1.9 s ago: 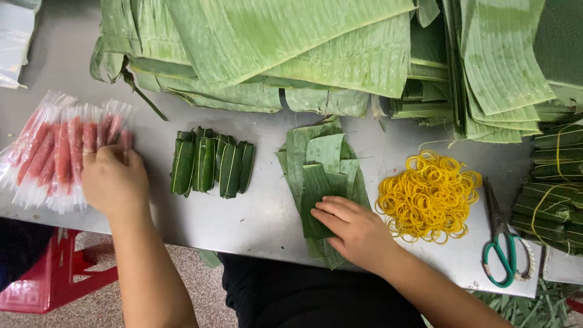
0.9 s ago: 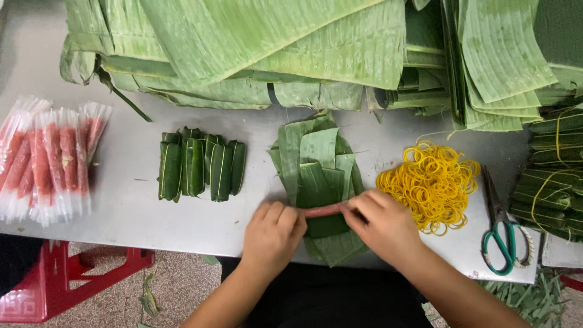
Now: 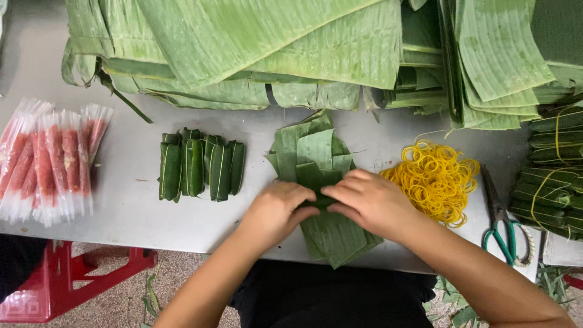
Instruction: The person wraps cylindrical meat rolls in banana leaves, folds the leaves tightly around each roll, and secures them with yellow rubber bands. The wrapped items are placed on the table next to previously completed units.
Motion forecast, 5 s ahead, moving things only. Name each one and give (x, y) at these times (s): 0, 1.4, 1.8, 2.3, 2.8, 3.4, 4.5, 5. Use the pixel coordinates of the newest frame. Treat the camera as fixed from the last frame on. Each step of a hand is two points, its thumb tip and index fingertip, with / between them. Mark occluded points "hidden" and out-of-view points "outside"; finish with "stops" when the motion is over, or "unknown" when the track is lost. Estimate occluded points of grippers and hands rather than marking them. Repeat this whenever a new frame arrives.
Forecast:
small pale banana leaf piece: (315, 149) (324, 197) (327, 194) hidden hidden hidden hidden hidden
banana leaf wrapper: (291, 162) (315, 174) (317, 175) (319, 177) (321, 174) (317, 150) (325, 219) (323, 224)
left hand: (316, 213)/(313, 197) (326, 239)/(322, 228) (321, 208)/(316, 182) (319, 207)/(318, 194) (320, 193)/(318, 178) (313, 165)/(309, 133) (328, 225)/(330, 186) (325, 226)/(325, 175)
right hand: (332, 212)/(326, 194) (340, 241)/(330, 212) (331, 227)/(331, 206) (332, 211)/(330, 194) (331, 197)/(328, 176) (334, 170)/(326, 143) (334, 250)/(325, 201) (334, 251)/(321, 197)

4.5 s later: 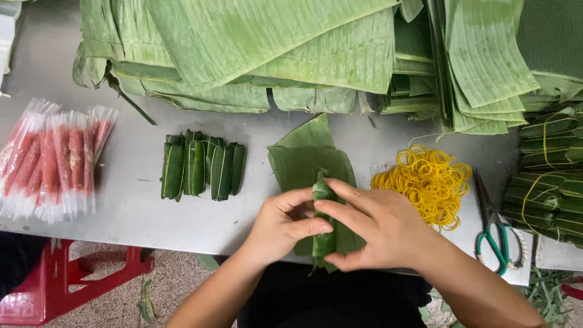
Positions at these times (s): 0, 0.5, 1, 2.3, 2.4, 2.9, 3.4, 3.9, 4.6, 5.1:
banana leaf wrapper: (323, 221) (321, 227) (324, 226) (333, 250) (339, 250) (347, 249) (335, 227) (337, 224) (332, 224) (350, 241)
left hand: (326, 228)/(328, 190) (323, 228)/(323, 179) (322, 220)/(331, 183) (318, 248)/(345, 206) (325, 251)/(347, 209) (323, 260)/(353, 218) (325, 246)/(339, 203) (336, 252)/(328, 200) (336, 264)/(326, 200) (334, 251)/(344, 217)
right hand: (332, 252)/(323, 203) (332, 253)/(319, 199) (342, 266)/(324, 193) (334, 268)/(320, 218) (327, 271)/(320, 227) (333, 258)/(326, 249) (353, 258)/(346, 234) (350, 251)/(349, 238) (353, 252)/(353, 240) (356, 228)/(346, 218)

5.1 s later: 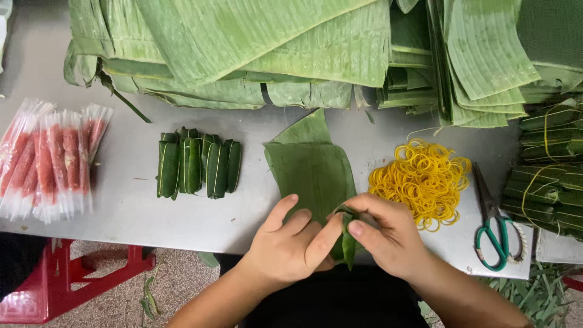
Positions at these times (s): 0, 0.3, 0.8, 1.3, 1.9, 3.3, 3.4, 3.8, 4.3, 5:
banana leaf wrapper: (347, 237) (352, 246) (337, 231) (335, 231) (310, 200) (321, 247) (312, 259) (192, 184) (208, 188) (208, 188)
yellow rubber band: hidden hidden hidden (404, 201) (311, 209) (341, 257) (334, 258) (191, 186) hidden hidden
large banana leaf sheet: (245, 28) (245, 28) (245, 28) (245, 28) (245, 28) (245, 28) (245, 28) (245, 28) (241, 51) (232, 72)
left hand: (331, 247)/(340, 213) (344, 258)/(344, 215) (342, 266)/(319, 196) (334, 276)/(325, 194) (325, 238)/(298, 165) (316, 286)/(318, 200) (297, 300)/(314, 211) (211, 220)/(188, 158) (160, 176)/(176, 130) (187, 123)/(206, 104)
right hand: (354, 224)/(343, 214) (353, 224)/(342, 215) (405, 175)/(412, 166) (400, 196)/(400, 189) (342, 257)/(341, 255) (345, 226)/(314, 207) (339, 218)/(313, 213) (263, 136)/(246, 127) (256, 157)/(237, 136) (327, 147)/(315, 152)

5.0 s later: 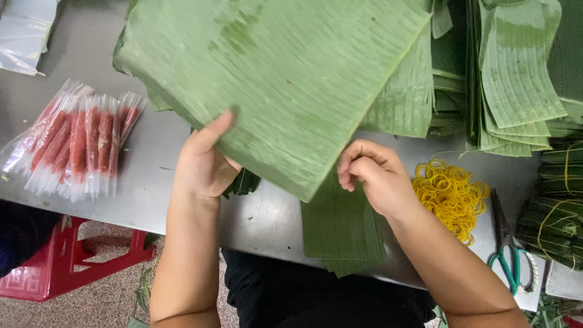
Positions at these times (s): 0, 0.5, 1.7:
large banana leaf sheet: (278, 77) (398, 66) (413, 72)
torn banana leaf section: hidden (97, 121) (158, 142)
left hand: (231, 119)/(246, 104) (147, 156)/(134, 147) (124, 164)/(139, 141)
right hand: (354, 159)/(342, 162) (404, 103)/(390, 108) (421, 128)/(397, 136)

